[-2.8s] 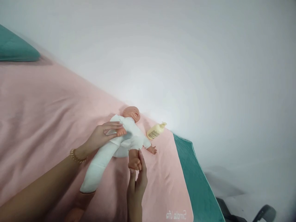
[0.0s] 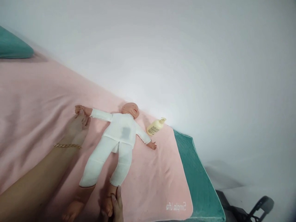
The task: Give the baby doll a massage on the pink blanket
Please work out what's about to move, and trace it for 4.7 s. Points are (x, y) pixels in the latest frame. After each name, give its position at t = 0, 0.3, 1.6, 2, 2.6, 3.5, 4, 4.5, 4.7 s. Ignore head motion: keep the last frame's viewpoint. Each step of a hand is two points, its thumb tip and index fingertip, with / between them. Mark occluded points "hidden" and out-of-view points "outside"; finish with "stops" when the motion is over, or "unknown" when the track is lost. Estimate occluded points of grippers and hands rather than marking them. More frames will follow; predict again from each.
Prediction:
right hand: (99, 202)/(107, 188) (108, 195)/(117, 181) (118, 196)/(124, 180) (106, 200)/(108, 189) (127, 185)/(132, 171) (129, 176)/(134, 163) (113, 209)/(118, 194) (136, 197)/(139, 178) (146, 155)/(143, 150)

